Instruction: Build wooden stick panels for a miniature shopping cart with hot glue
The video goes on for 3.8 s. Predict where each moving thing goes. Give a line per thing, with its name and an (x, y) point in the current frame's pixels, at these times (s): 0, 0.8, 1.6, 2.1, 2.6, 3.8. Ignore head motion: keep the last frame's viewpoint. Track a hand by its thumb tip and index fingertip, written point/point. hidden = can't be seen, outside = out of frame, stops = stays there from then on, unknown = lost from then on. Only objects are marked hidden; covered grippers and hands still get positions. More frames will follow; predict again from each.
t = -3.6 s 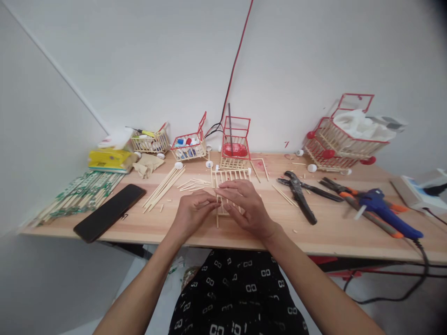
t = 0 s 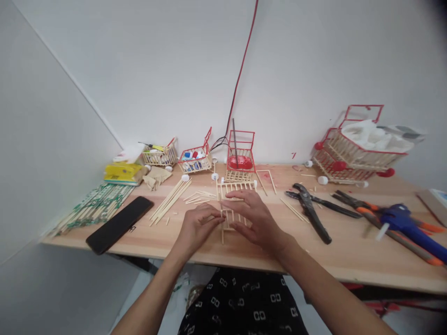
right hand: (230, 226)/(222, 205) (232, 222)/(219, 213) (260, 190)/(245, 184) (260, 188)/(254, 179) (276, 181)/(268, 175) (258, 189)/(250, 186)

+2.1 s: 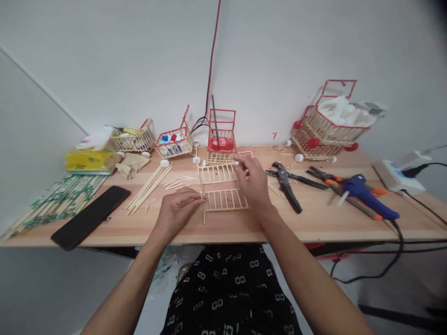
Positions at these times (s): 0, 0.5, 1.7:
right hand: (239, 167)/(233, 159) (254, 159)/(247, 154) (237, 168)/(229, 166)

